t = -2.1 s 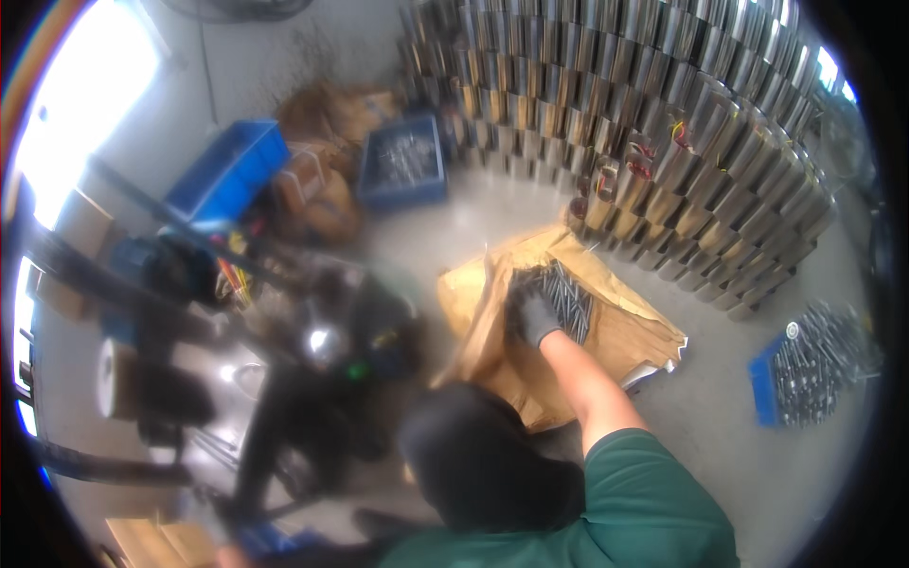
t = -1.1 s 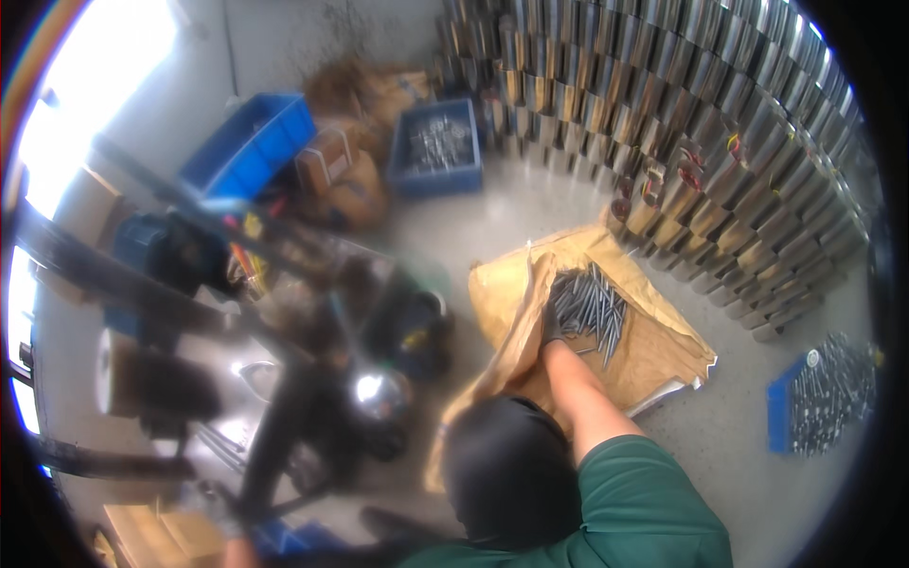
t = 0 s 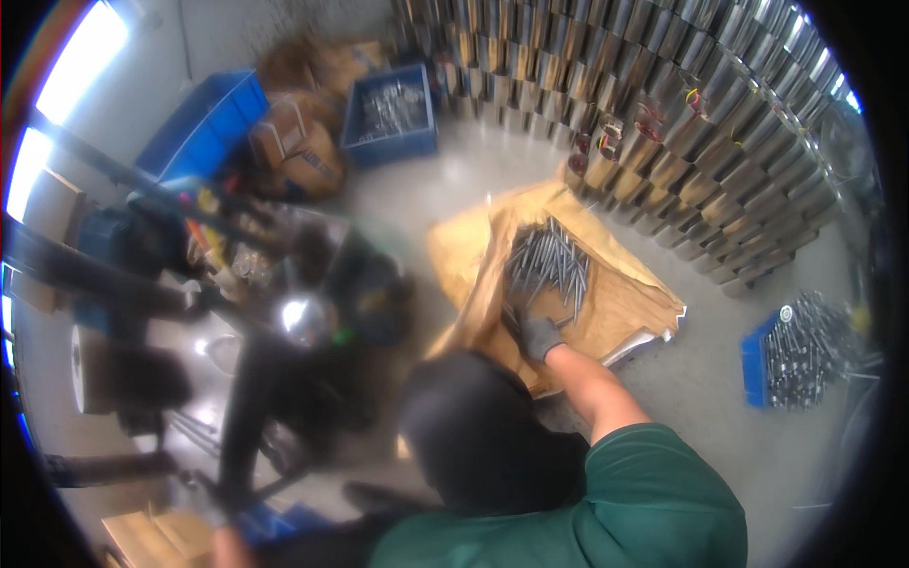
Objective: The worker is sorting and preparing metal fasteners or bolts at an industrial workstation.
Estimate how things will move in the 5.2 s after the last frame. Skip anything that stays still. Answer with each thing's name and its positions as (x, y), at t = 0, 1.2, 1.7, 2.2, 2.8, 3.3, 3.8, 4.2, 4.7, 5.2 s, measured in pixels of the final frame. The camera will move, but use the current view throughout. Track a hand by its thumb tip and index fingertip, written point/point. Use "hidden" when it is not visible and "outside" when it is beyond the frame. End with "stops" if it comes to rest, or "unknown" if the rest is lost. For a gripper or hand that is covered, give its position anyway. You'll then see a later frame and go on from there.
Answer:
bunch of steel rods: hidden (534, 342) hidden hidden hidden hidden hidden hidden (536, 348) (625, 369)
left hand: (189, 470)/(188, 472) (191, 469)/(189, 470) (188, 470)/(186, 471) (190, 466)/(187, 467) (191, 468)/(189, 470) (191, 466)/(189, 468) (192, 466)/(189, 467) (195, 467)/(192, 469) (197, 466)/(194, 466) (137, 446)/(135, 430)
right hand: (518, 333)/(514, 307) (553, 329)/(560, 326) (521, 340)/(513, 317) (522, 333)/(520, 314) (529, 350)/(520, 328) (526, 347)/(525, 341) (529, 351)/(527, 339) (529, 349)/(529, 334) (544, 360)/(544, 343) (616, 382)/(615, 365)

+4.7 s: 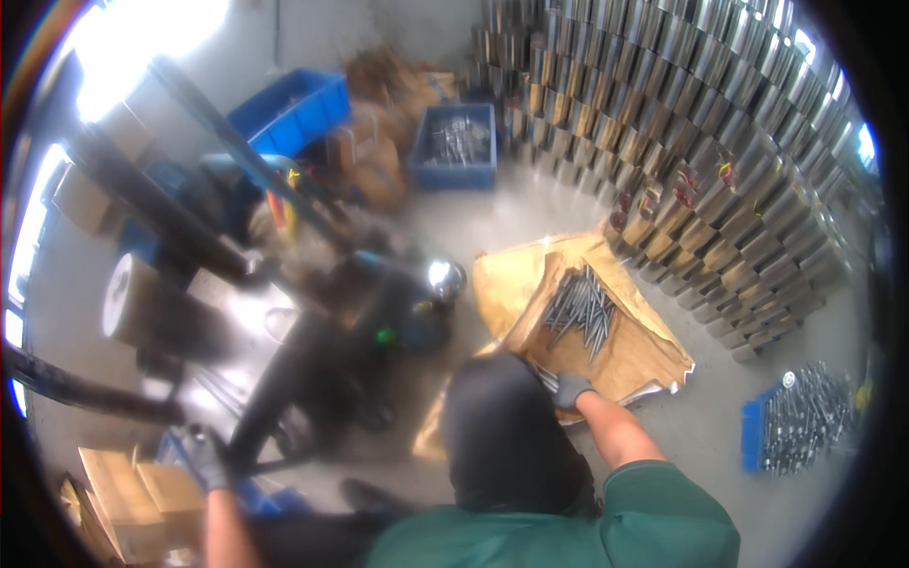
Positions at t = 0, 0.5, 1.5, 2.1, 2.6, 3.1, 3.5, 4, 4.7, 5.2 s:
bunch of steel rods: (551, 382) (633, 407) (143, 365) (155, 401) (180, 417) (181, 411) (182, 395) (213, 388) (214, 398) (214, 398)
left hand: (200, 427)/(196, 427) (150, 389)/(151, 374) (118, 424)/(118, 388) (123, 416)/(134, 382) (136, 411)/(155, 388) (129, 412)/(147, 385) (149, 403)/(160, 384) (190, 383)/(191, 372) (200, 382)/(200, 380) (194, 385)/(191, 377)
right hand: (557, 394)/(559, 378) (623, 416)/(624, 401) (165, 384)/(159, 363) (186, 399)/(184, 391) (197, 395)/(190, 390) (207, 390)/(203, 376) (205, 404)/(192, 391) (218, 371)/(225, 362) (260, 381)/(250, 367) (275, 358)/(256, 362)

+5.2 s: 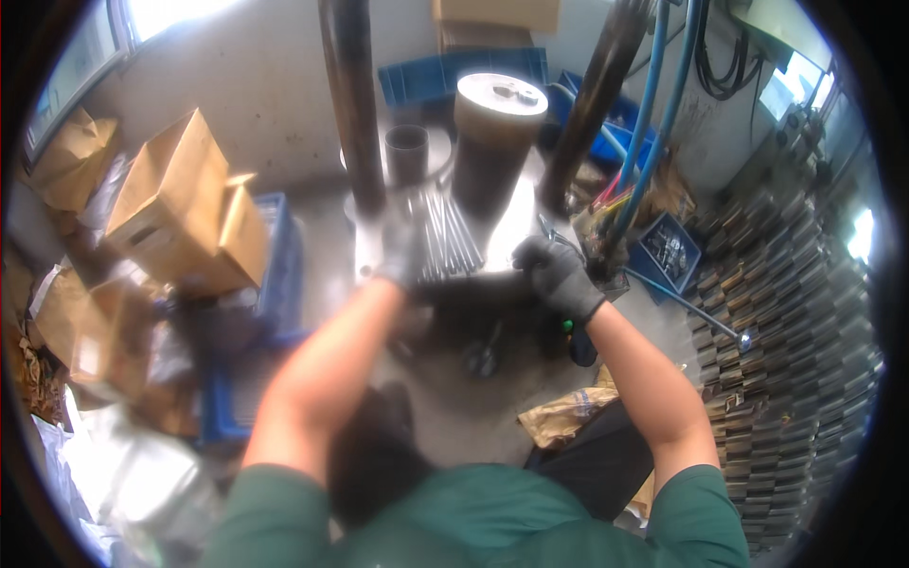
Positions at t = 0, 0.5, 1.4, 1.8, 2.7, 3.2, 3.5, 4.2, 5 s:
clear plastic bag of retaining rings: hidden hidden hidden (475, 362) (610, 246) (609, 239) (603, 245) (589, 241) (603, 236)
left hand: (421, 205)/(420, 197) (498, 367)/(487, 365) (422, 306)/(414, 289) (460, 333)/(460, 334) (575, 239)/(578, 225) (603, 253)/(585, 224) (577, 251)/(569, 232) (553, 216)/(546, 211) (519, 210)/(524, 211)
right hand: (535, 269)/(517, 255) (586, 349)/(583, 334) (552, 373)/(542, 363) (537, 395)/(531, 329) (641, 281)/(632, 253) (636, 267)/(604, 244) (622, 252)/(591, 235) (609, 253)/(591, 231) (623, 243)/(612, 226)

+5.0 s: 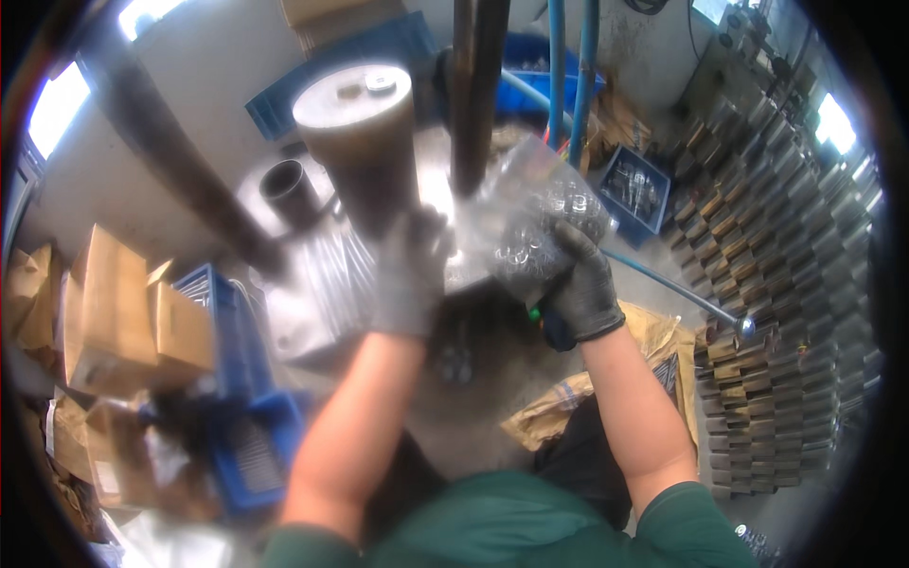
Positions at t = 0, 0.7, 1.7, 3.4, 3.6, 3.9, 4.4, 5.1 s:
clear plastic bag of retaining rings: (537, 223) (514, 226) (521, 227) hidden (699, 283) (603, 253) (485, 226) (510, 223)
left hand: (422, 223)/(433, 218) (493, 265)/(500, 257) (461, 253)/(458, 231) (580, 250)/(584, 226) (602, 272)/(608, 252) (589, 282)/(597, 266) (428, 247)/(442, 228) (422, 236)/(418, 236)
right hand: (564, 228)/(547, 204) (520, 238)/(524, 213) (533, 238)/(529, 209) unknown

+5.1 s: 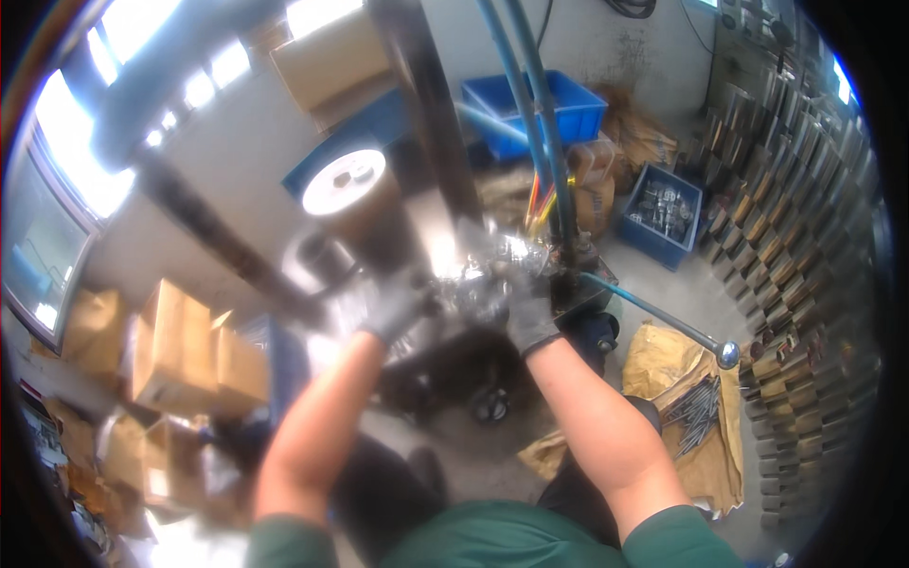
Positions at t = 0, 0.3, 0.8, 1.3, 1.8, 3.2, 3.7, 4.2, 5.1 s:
clear plastic bag of retaining rings: (506, 267) (502, 267) (503, 268) (491, 270) (495, 263) (501, 264) (510, 257) (515, 261) (525, 333)
left hand: (436, 285)/(434, 285) (424, 288)/(425, 286) (420, 289)/(421, 279) (452, 301)/(454, 281) (446, 283)/(448, 272) (425, 248)/(424, 242) (423, 273)/(428, 266) (416, 277)/(419, 261) (488, 334)/(489, 328)
right hand: (493, 263)/(499, 248) (498, 261)/(507, 244) (498, 263)/(509, 241) (493, 263)/(498, 242) (501, 256)/(504, 242) (515, 253)/(509, 237) (533, 246)/(519, 233) (558, 238)/(518, 229) (571, 312)/(519, 298)

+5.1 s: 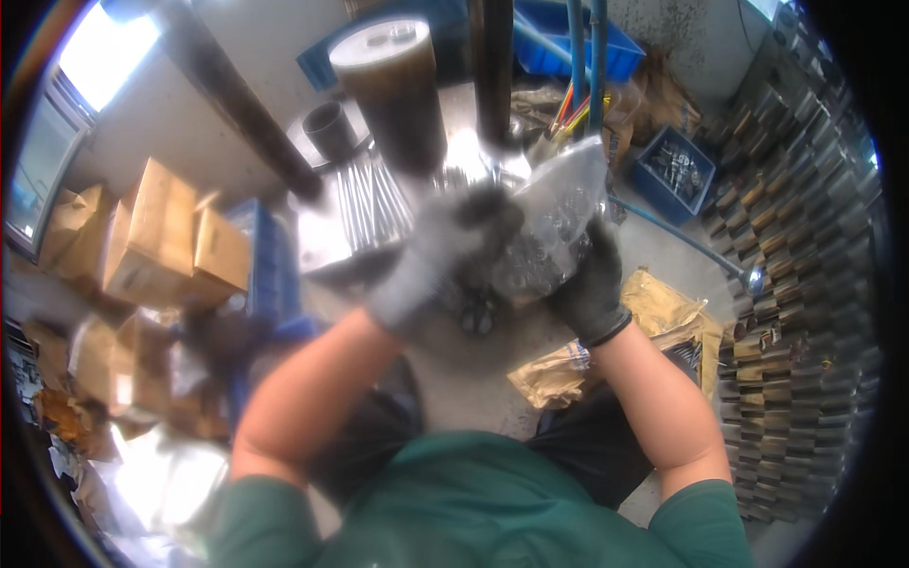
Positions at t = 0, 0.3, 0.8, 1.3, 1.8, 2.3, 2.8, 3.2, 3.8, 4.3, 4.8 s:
clear plastic bag of retaining rings: (551, 224) (570, 265) hidden hidden hidden hidden hidden hidden hidden hidden hidden
metal pliers: hidden (511, 180) (511, 180) (511, 180) (511, 180) (511, 180) (509, 171) (518, 164) (499, 194) (488, 214) (503, 191)
single steel rod: hidden hidden hidden hidden hidden hidden hidden hidden (427, 187) (444, 198) (458, 180)
left hand: (516, 214)/(515, 211) (538, 267)/(537, 260) (443, 340)/(441, 333) (427, 328)/(421, 316) (469, 306)/(470, 293) (350, 210)/(342, 206) (362, 210)/(350, 189) (348, 187)/(354, 175) (426, 175)/(429, 171) (446, 195)/(437, 188) (462, 197)/(466, 191)
right hand: (603, 211)/(545, 193) (625, 243)/(589, 227) (589, 311)/(581, 298) (561, 359)/(562, 339) (564, 333)/(549, 328) (536, 228)/(537, 182) (501, 181)/(513, 164) (514, 172)/(525, 156) (503, 206)/(498, 197) (499, 225)/(488, 219) (487, 213)/(491, 207)

